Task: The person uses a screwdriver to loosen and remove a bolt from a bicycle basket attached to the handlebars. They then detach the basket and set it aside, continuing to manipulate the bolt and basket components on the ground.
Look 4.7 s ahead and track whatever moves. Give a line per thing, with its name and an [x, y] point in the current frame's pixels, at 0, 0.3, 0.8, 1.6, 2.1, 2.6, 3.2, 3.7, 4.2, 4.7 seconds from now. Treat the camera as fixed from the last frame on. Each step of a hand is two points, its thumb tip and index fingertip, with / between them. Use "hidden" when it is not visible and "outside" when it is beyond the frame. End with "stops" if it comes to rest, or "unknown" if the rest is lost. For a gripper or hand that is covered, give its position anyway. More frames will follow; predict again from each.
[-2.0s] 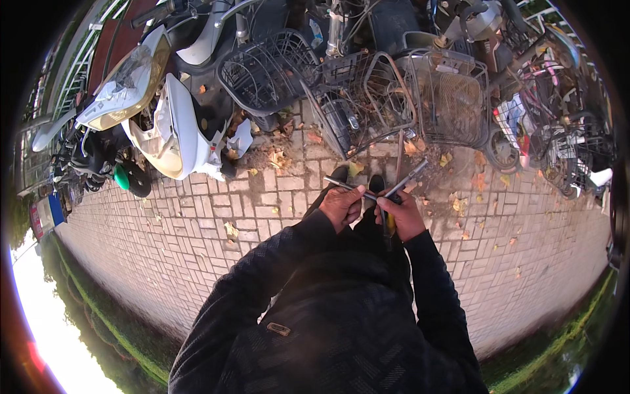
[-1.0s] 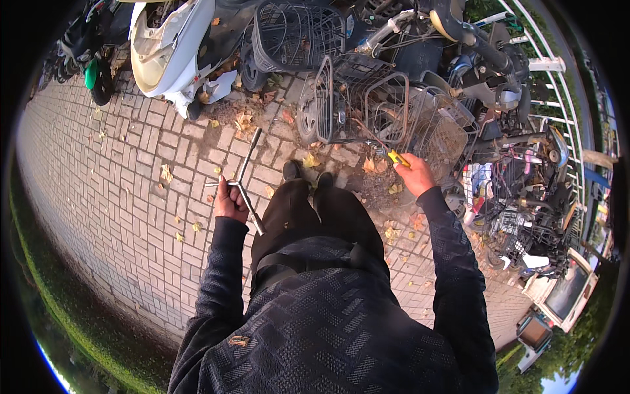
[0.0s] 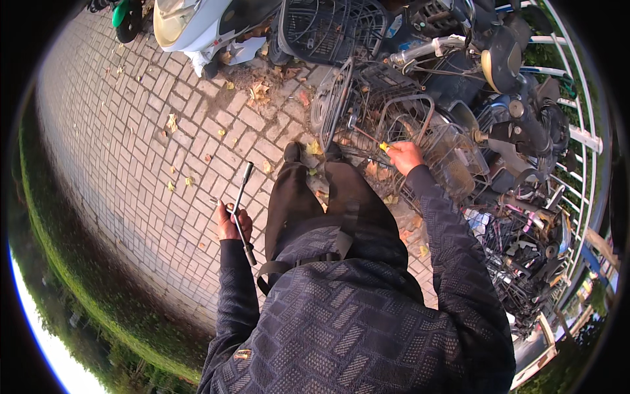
yellow-handled screwdriver: [382, 146] [383, 145] [385, 147] [384, 145] [384, 145] [381, 132] stops
Y-shaped metal socket wrench: [235, 212] [237, 210] [239, 208] [248, 210] [252, 210] [255, 209] [254, 213] [255, 215] [254, 212] [258, 207]
left hand: [218, 202]/[230, 208] [220, 201]/[232, 208] [222, 200]/[234, 206] [231, 200]/[244, 207] [234, 202]/[245, 209] [239, 200]/[250, 206] [238, 204]/[249, 209] [239, 206]/[251, 213] [240, 203]/[251, 209] [246, 197]/[255, 204]
right hand: [388, 150]/[389, 153] [388, 150]/[390, 154] [392, 151]/[392, 156] [390, 150]/[390, 153] [389, 150]/[394, 150] [382, 135]/[387, 136] [386, 140]/[392, 138] [385, 139]/[388, 131] [388, 142]/[390, 133] [381, 142]/[388, 135]

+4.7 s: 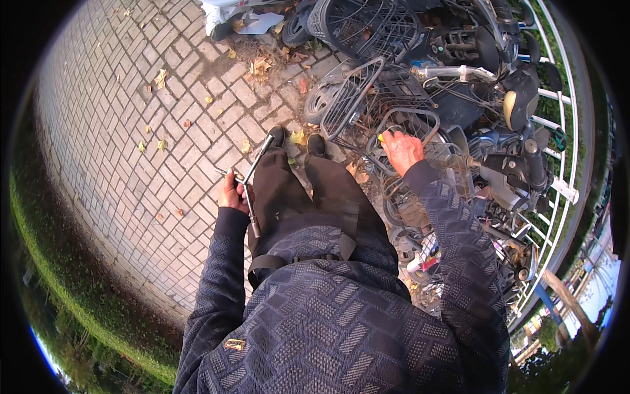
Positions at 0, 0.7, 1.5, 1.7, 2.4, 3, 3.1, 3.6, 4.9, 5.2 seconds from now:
yellow-handled screwdriver: [381, 138] [384, 132] [419, 141] [424, 140] [396, 127] [394, 130] [397, 130] [403, 137] [396, 131] [408, 132]
Y-shaped metal socket wrench: [244, 182] [259, 157] [300, 159] [291, 142] stops
left hand: [228, 169]/[238, 179] [247, 136]/[248, 149] [287, 148]/[284, 149] [332, 139]/[330, 142] [347, 113]/[350, 114] [342, 122]/[348, 122] [342, 123]/[348, 122] [342, 124]/[349, 122] [344, 126]/[349, 123] [349, 117]/[353, 118]
right hand: [383, 144]/[391, 139] [394, 127]/[401, 138] [436, 130]/[435, 136] [440, 126]/[441, 132] [409, 113]/[415, 127] [400, 124]/[411, 124] [401, 125]/[414, 123] [404, 140]/[419, 130] [407, 131]/[421, 122] [421, 131]/[432, 125]

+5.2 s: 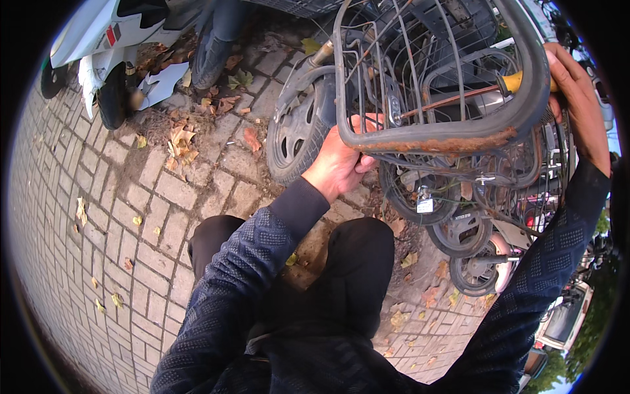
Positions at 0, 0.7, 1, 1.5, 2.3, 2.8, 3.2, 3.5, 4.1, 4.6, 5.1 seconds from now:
yellow-handled screwdriver: [504, 85] [505, 89] [504, 89] [504, 86] [536, 85] [534, 91] [504, 87] [509, 76] [521, 82] [551, 62] [521, 42]
small metal nut: hidden hidden hidden hidden hidden hidden [338, 153] [275, 84] [574, 58] hidden hidden
left hand: [372, 123]/[380, 121] [371, 120]/[376, 118] [367, 120]/[373, 118] [366, 119]/[370, 117] [372, 127]/[378, 130] [373, 126]/[377, 133] [328, 144]/[336, 151] [249, 76]/[269, 85] unknown
right hand: [546, 61]/[534, 51] [550, 67]/[543, 46] [543, 67]/[537, 56] [541, 77]/[533, 46] [542, 72]/[537, 72] [538, 77]/[535, 73] [535, 73]/[535, 69] [546, 84]/[543, 55] [547, 64]/[544, 52] unknown

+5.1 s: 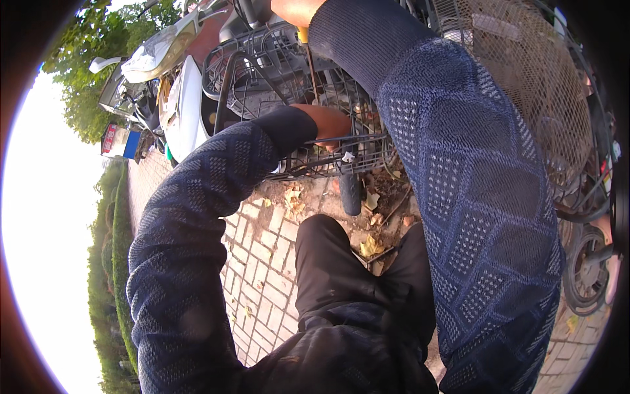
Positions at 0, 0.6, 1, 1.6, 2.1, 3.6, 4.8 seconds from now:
yellow-handled screwdriver: [304, 39] [315, 35] [311, 52] [342, 48] [351, 55] [316, 91] [313, 87]
small metal bolt: hidden [328, 105] [330, 220] [328, 234] [329, 230] hidden hidden
left hand: [332, 145]/[326, 140] [310, 107]/[305, 105] [324, 223]/[330, 225] [325, 237]/[329, 234] [331, 231]/[338, 237] [344, 214]/[350, 216] [349, 143]/[356, 137]
right hand: outside outside outside/[302, 3] [312, 9]/[326, 2] [325, 15]/[338, 9] [313, 62]/[320, 44] [286, 49]/[317, 44]

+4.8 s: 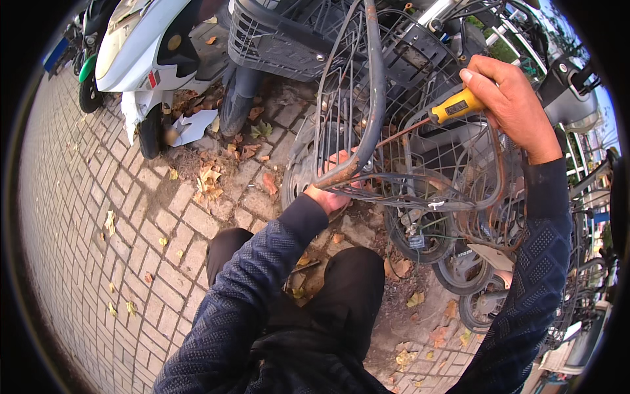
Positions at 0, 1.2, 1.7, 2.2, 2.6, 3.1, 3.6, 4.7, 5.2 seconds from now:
yellow-handled screwdriver: [437, 115] [454, 124] [451, 129] [453, 132] [443, 128] [458, 140] [460, 139] [452, 127] [450, 123]
left hand: [339, 152]/[349, 149] [366, 158]/[366, 158] [361, 151]/[364, 155] [362, 153]/[366, 154] [361, 151]/[367, 156] [362, 152]/[367, 156] [360, 148]/[368, 156] [362, 152]/[365, 156] [366, 154]/[371, 155]
right hand: [465, 73]/[480, 96] [469, 130]/[470, 114] [464, 139]/[473, 127] [473, 126]/[465, 111] [465, 104]/[486, 106] [480, 109]/[502, 141] [483, 97]/[494, 116] [493, 101]/[493, 92] [489, 104]/[488, 80]

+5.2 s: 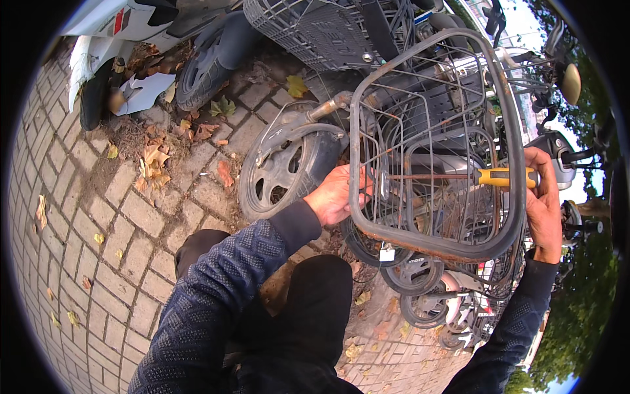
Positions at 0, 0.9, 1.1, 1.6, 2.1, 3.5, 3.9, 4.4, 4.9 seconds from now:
yellow-handled screwdriver: [475, 176] [476, 167] [472, 164] [476, 172] [476, 173] [478, 176] stops
left hand: [369, 173]/[375, 175] [320, 150]/[325, 152] [313, 145]/[317, 146] [319, 148]/[323, 150] [347, 163]/[358, 167] [369, 174]/[373, 175] [370, 178]/[371, 178] stops
right hand: [518, 180]/[520, 155] [508, 154]/[503, 139] [501, 146]/[494, 146] [501, 154]/[503, 147] [512, 160]/[510, 159] [522, 173]/[520, 158] [522, 170]/[523, 157] [527, 178]/[523, 163] [524, 182]/[526, 162]

